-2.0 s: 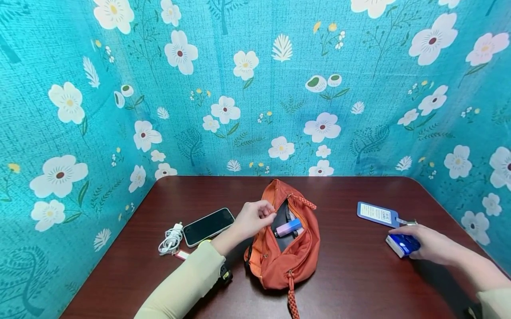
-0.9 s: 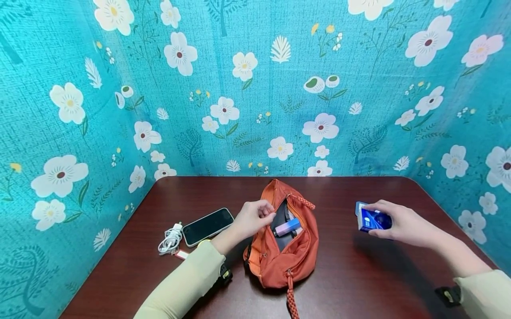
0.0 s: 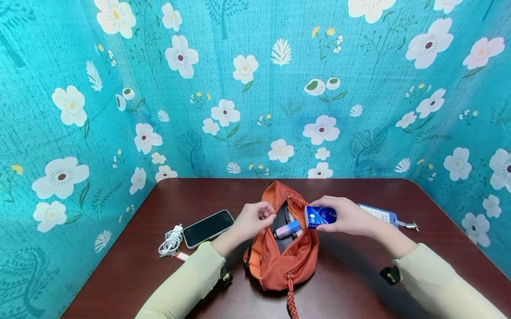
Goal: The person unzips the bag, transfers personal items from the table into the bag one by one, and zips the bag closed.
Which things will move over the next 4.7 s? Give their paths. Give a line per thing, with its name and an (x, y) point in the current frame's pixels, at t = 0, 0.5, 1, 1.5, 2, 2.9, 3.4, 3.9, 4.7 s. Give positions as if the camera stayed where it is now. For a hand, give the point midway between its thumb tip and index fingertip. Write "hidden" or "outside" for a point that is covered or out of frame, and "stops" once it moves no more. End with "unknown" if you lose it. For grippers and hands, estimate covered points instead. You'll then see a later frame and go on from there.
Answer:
blue tissue pack: (321, 216) (301, 221) (292, 225) (286, 226) stops
right hand: (316, 218) (298, 224) (293, 227) (295, 226) (292, 228) (313, 215) (349, 207) (370, 211) (375, 215)

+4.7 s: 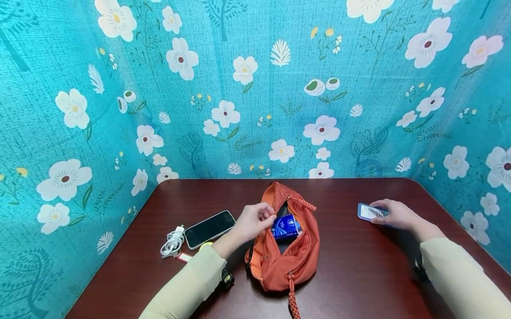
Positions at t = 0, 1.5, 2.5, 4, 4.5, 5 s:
blue ID badge holder with clip: (375, 214) (376, 219) (351, 209) (302, 221) (294, 221) (287, 223)
right hand: (376, 215) (378, 211) (357, 199) (308, 208) (300, 208) (295, 208)

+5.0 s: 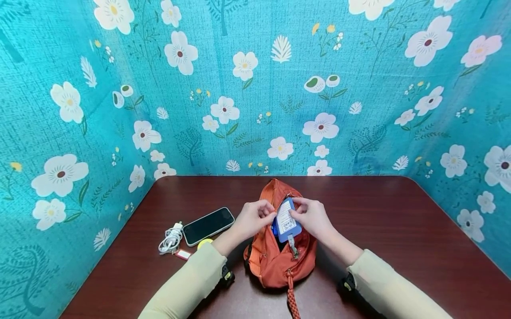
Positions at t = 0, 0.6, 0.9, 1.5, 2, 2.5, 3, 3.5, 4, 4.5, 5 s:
right hand: (295, 206) (289, 206) (290, 210) (290, 207) (289, 210) (289, 212) (301, 209) (305, 215) (304, 219) (309, 205) (313, 202)

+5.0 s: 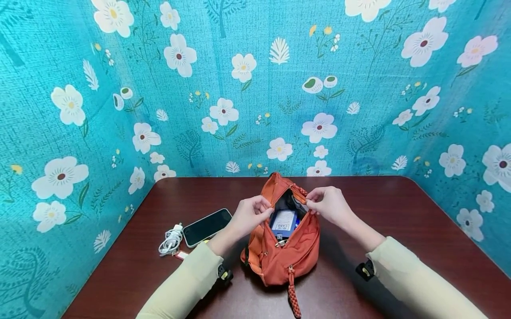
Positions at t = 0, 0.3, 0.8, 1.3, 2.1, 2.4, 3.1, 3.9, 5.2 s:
right hand: (312, 202) (308, 206) (301, 211) (288, 241) (290, 240) (291, 235) (293, 223) (302, 188) (293, 191)

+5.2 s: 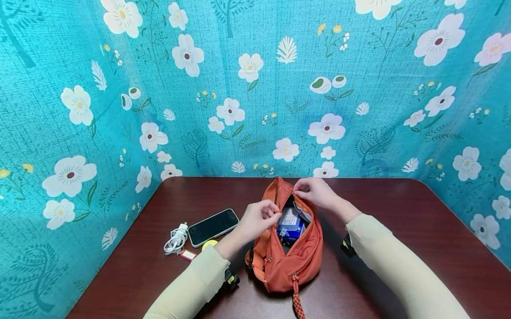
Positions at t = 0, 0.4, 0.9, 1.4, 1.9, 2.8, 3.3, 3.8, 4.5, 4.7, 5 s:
left hand: (285, 215) (283, 213) (282, 189) (290, 190) (289, 193) (291, 191) (288, 189) (279, 188) stops
right hand: (299, 193) (299, 192) (299, 192) (296, 194) (296, 197) (298, 208) (298, 232) (298, 265) (294, 257) (293, 245) (294, 218)

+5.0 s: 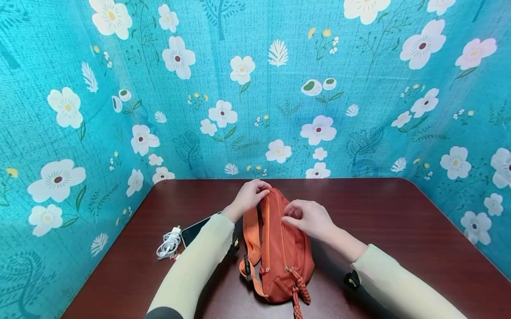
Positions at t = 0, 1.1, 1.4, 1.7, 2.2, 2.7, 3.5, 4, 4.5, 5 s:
left hand: (275, 191) (273, 197) (270, 210) (272, 220) (275, 223) (267, 196) (268, 197) (269, 194) stops
right hand: (288, 218) (290, 220) (290, 221) (290, 222) (291, 223) (293, 223) (291, 230) (295, 257) (299, 274) (298, 272)

